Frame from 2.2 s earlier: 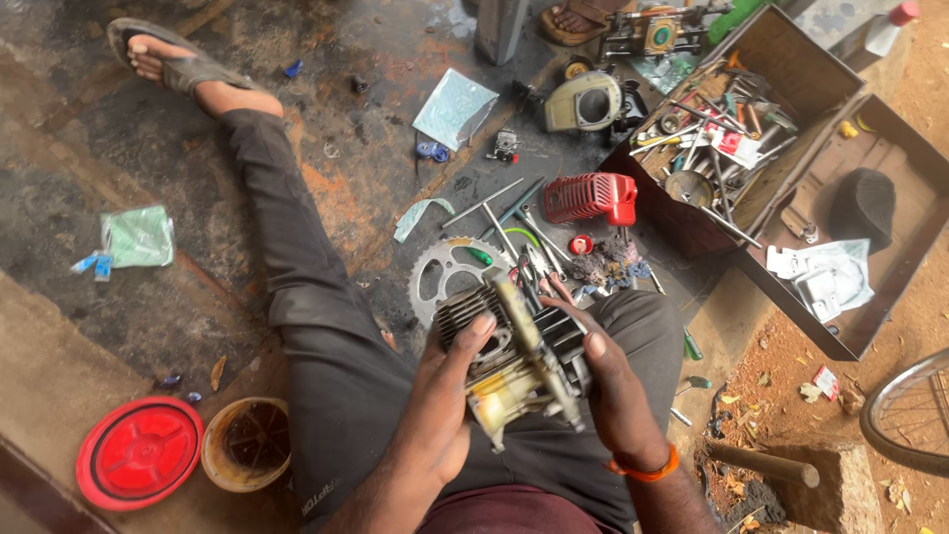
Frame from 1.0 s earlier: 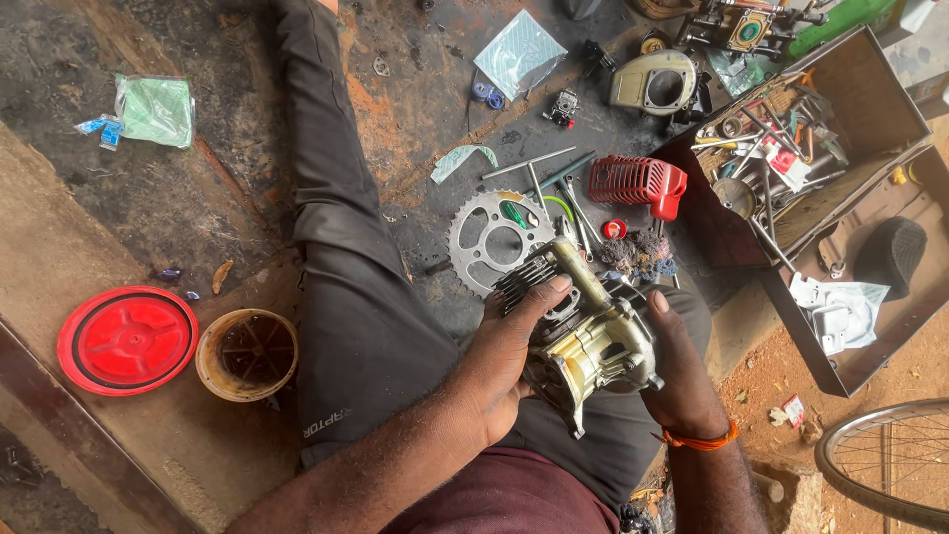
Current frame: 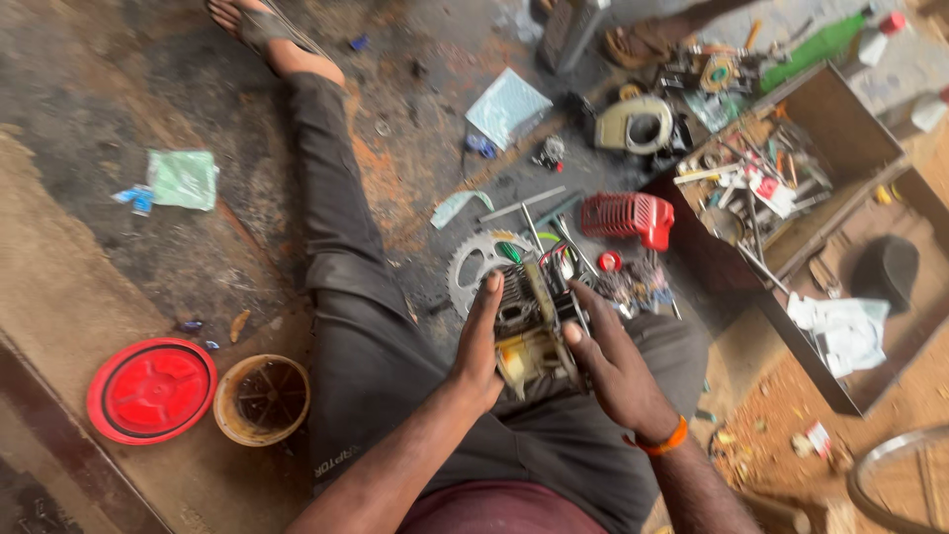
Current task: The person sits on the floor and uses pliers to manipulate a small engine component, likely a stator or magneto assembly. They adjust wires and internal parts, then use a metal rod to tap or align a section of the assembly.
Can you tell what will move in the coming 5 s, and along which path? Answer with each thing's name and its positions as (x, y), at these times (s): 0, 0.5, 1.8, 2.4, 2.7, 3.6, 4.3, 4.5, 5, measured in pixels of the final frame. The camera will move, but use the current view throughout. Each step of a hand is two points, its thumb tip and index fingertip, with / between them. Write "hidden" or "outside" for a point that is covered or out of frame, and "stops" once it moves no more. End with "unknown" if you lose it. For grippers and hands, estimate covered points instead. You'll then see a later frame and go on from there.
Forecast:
small engine block with flywheel: (537, 326) (517, 242) (508, 271) (509, 271) (508, 271) (515, 268) stops
metal T-handle socket wrench: (531, 225) (531, 225) (531, 225) (531, 225) (534, 232) (611, 326) (632, 293) (791, 269) (630, 269)
left hand: (498, 280)/(525, 275) (465, 214)/(495, 213) (511, 325)/(526, 239) (538, 326)/(502, 240) (526, 323)/(508, 232) (535, 316)/(518, 230) (535, 312)/(513, 229) stops
right hand: (577, 323)/(577, 281) (513, 272)/(540, 214) (594, 295)/(604, 294) (561, 279)/(572, 271) (545, 270)/(559, 269) (674, 441)/(670, 418) (678, 407)/(669, 385) (716, 400)/(712, 371) (668, 386)/(661, 364)

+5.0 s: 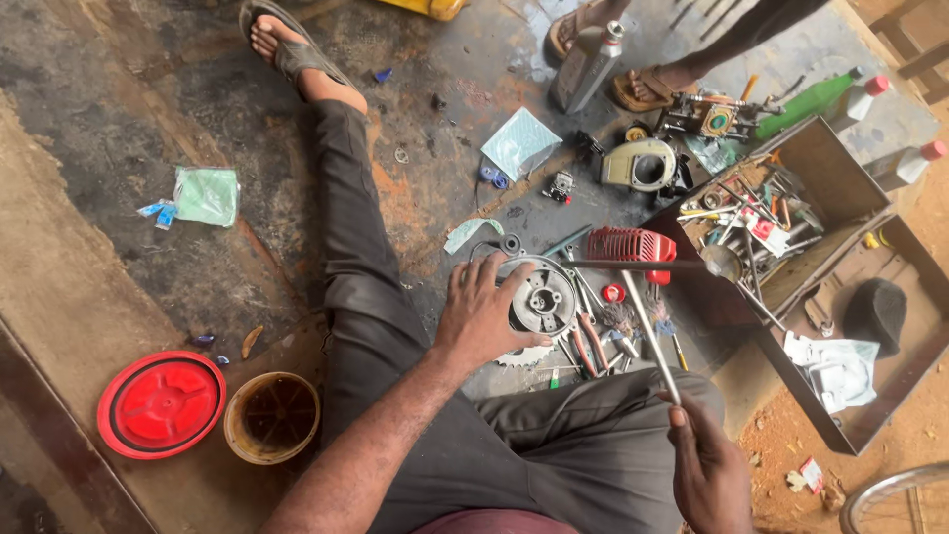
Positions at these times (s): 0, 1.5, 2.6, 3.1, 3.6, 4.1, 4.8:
metal T-handle socket wrench: (639, 304) (636, 386) (615, 364) (671, 373) (606, 309) (633, 308) (650, 309)
right hand: (677, 419)/(669, 397) (679, 484)/(671, 473) (668, 468)/(654, 455) (674, 467)/(668, 443) (660, 408)/(654, 393) (665, 418)/(662, 395) (668, 419)/(661, 399)

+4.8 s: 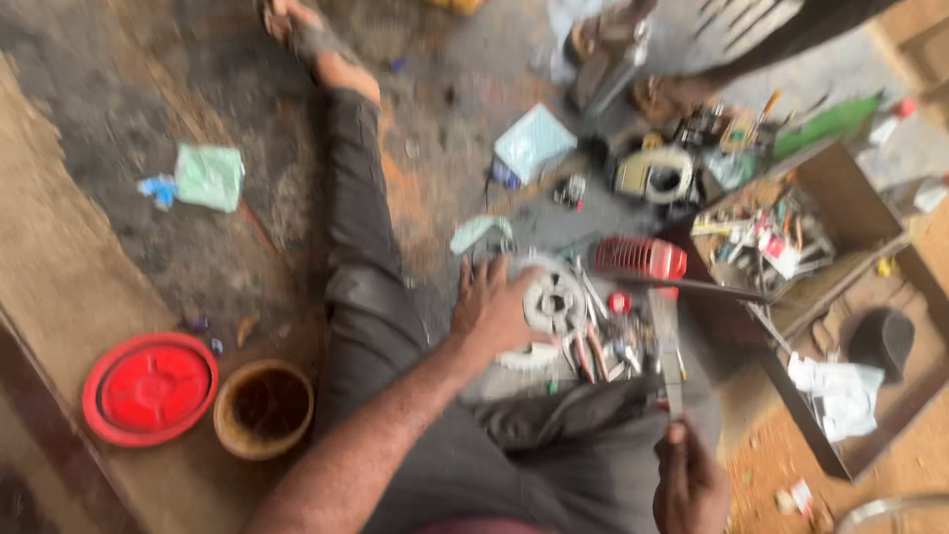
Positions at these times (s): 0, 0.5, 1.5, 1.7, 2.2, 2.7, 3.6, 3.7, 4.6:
metal T-handle socket wrench: (666, 326) (859, 446) (584, 264) (569, 255) (547, 247) stops
small metal nut: hidden hidden hidden hidden hidden hidden (398, 391) (482, 409) hidden
left hand: (558, 349)/(539, 264) (551, 354)/(534, 268) (465, 333)/(441, 275) (334, 341)/(275, 307) (378, 366)/(321, 397) (267, 413)/(263, 409) (383, 393)/(398, 388) (462, 400)/(476, 402) (497, 378)/(496, 391)
right hand: (672, 439)/(666, 417) (725, 486)/(726, 461) (580, 329)/(586, 327) (585, 354)/(602, 340) (624, 417)/(646, 385) (526, 451)/(525, 407) (521, 428)/(517, 399) (523, 430)/(526, 398) (578, 333)/(580, 314)

